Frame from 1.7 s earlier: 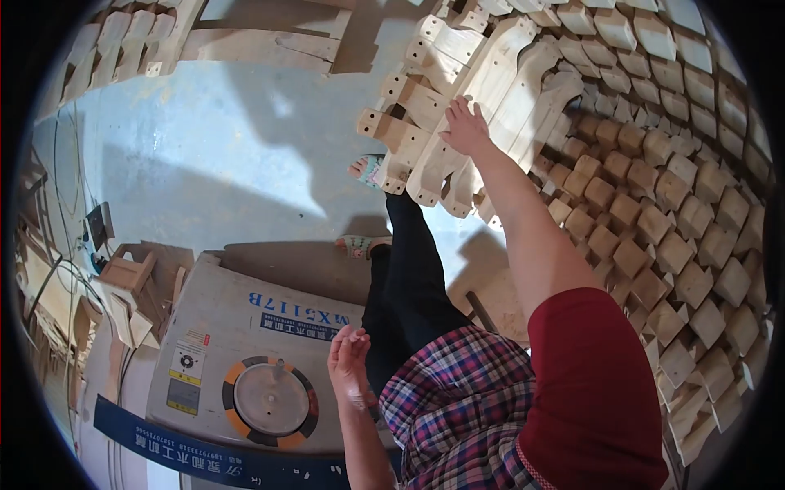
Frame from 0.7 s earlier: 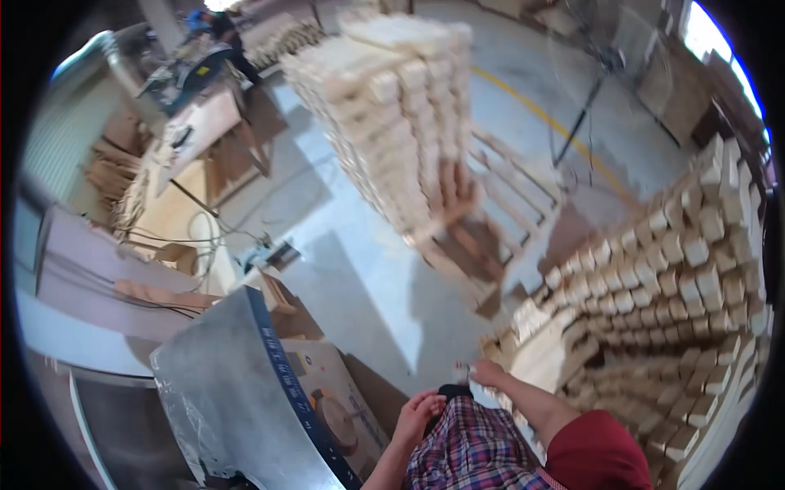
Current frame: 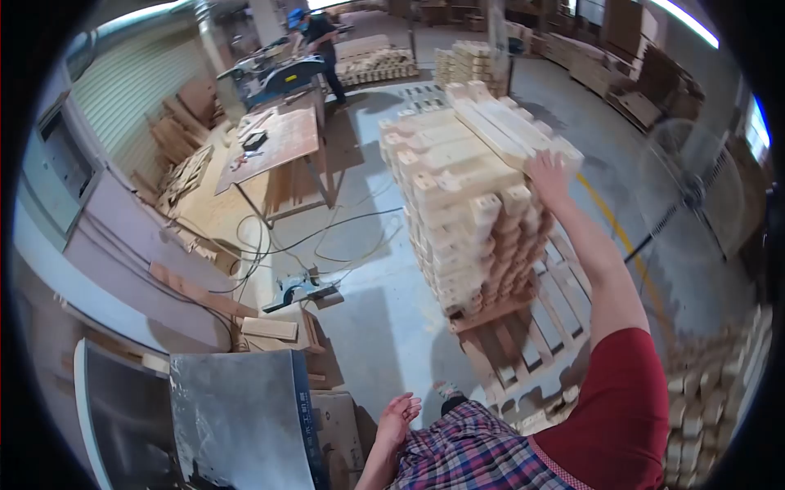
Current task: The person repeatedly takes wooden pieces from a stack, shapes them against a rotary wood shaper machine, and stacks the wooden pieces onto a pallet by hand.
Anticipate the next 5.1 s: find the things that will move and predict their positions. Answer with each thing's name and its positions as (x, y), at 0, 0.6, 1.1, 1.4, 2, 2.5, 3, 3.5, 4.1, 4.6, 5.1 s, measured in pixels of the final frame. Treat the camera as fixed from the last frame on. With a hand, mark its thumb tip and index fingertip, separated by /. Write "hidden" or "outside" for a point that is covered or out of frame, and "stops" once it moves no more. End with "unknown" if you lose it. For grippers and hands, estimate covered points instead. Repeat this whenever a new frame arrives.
shaped pale wooden piece: (497, 132) (489, 135) (511, 223) (494, 239) (300, 432) (246, 441) (229, 441) (238, 447) (236, 467) outside outside
left hand: (405, 402)/(410, 397) (433, 334)/(439, 331) (481, 208)/(498, 209) (481, 231)/(493, 229) (285, 447)/(289, 435) (231, 461)/(237, 453) (215, 460)/(223, 452) (225, 467)/(237, 459) (226, 487)/(242, 478) outside outside
right hand: (535, 172)/(534, 162) (521, 175)/(525, 168) (580, 311)/(575, 291) (586, 334)/(572, 313) (366, 402)/(324, 394) (273, 418)/(244, 418) (251, 407)/(226, 410) (252, 405)/(228, 412) (237, 418)/(218, 428) (249, 463)/(242, 466) outside

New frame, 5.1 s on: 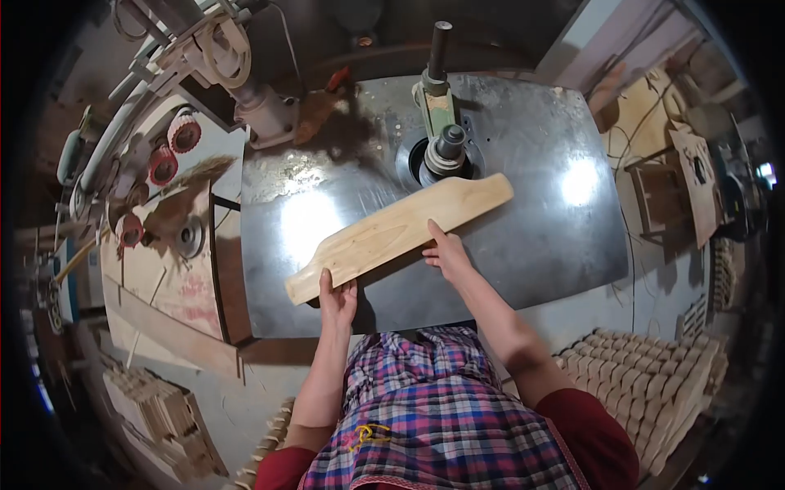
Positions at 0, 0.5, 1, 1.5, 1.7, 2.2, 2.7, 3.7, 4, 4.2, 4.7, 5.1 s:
shaped pale wooden piece: (395, 233) (347, 241) (329, 229) (334, 215) (331, 218) (310, 267) (472, 258) (514, 201) (497, 206) (473, 227) (387, 229) (344, 252)
left hand: (326, 270)/(334, 264) (283, 284)/(294, 281) (268, 284)/(280, 281) (283, 277)/(296, 273) (279, 284)/(294, 280) (295, 265)/(304, 269) (499, 268)/(497, 264) (544, 211)/(543, 217) (522, 212)/(523, 216) (486, 234)/(490, 234) (351, 254)/(361, 252) (306, 286)/(320, 281)
right hand: (435, 221)/(426, 239) (375, 229)/(376, 244) (349, 214)/(356, 231) (354, 195)/(358, 208) (337, 211)/(342, 222) (316, 232)/(320, 241) (562, 292)/(549, 250) (596, 222)/(586, 196) (581, 224)/(575, 202) (534, 271)/(530, 270) (440, 222)/(433, 242) (383, 235)/(380, 251)

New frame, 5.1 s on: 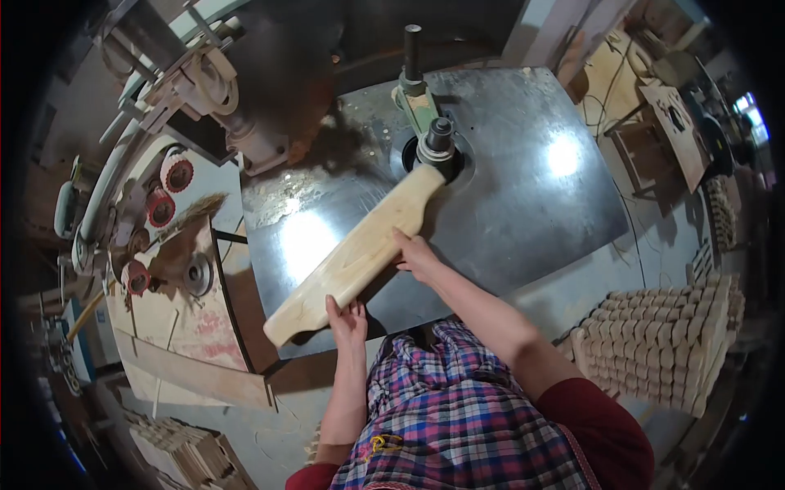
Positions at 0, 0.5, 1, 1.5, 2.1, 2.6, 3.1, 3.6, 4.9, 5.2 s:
shaped pale wooden piece: (358, 256) (351, 277) (518, 377) (581, 444) (496, 453) (488, 421) (485, 413) (490, 415) hidden hidden
left hand: (327, 296)/(339, 290) (353, 330)/(337, 316) (469, 312)/(497, 295) (593, 433)/(590, 431) (526, 407)/(522, 400) (490, 386)/(484, 382) (487, 377)/(482, 374) (492, 380)/(487, 378) (614, 364)/(611, 362) (648, 362)/(645, 360)
right hand: (393, 233)/(392, 249) (367, 273)/(366, 283) (566, 400)/(583, 370) (563, 463)/(573, 441) (508, 449)/(502, 449) (499, 421)/(488, 431) (493, 410)/(493, 423) (484, 401)/(490, 407) (683, 399)/(684, 400) (698, 405)/(699, 414)

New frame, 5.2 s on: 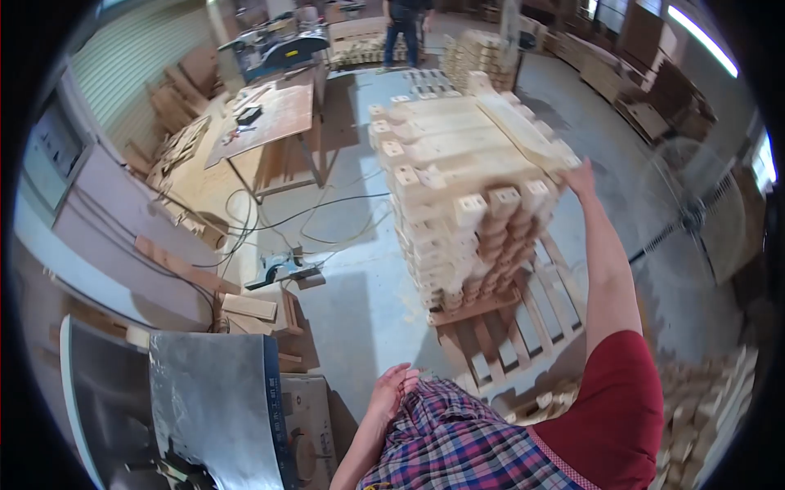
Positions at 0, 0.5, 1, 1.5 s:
shaped pale wooden piece with dark streak: (522, 126) (515, 143) (524, 223) (353, 279)
left hand: (401, 373)/(405, 366) (437, 289)/(444, 286) (499, 210)/(513, 217) (341, 311)/(349, 294)
right hand: (558, 172)/(575, 163) (563, 185)/(556, 183) (587, 310)/(569, 295) (483, 297)/(468, 289)

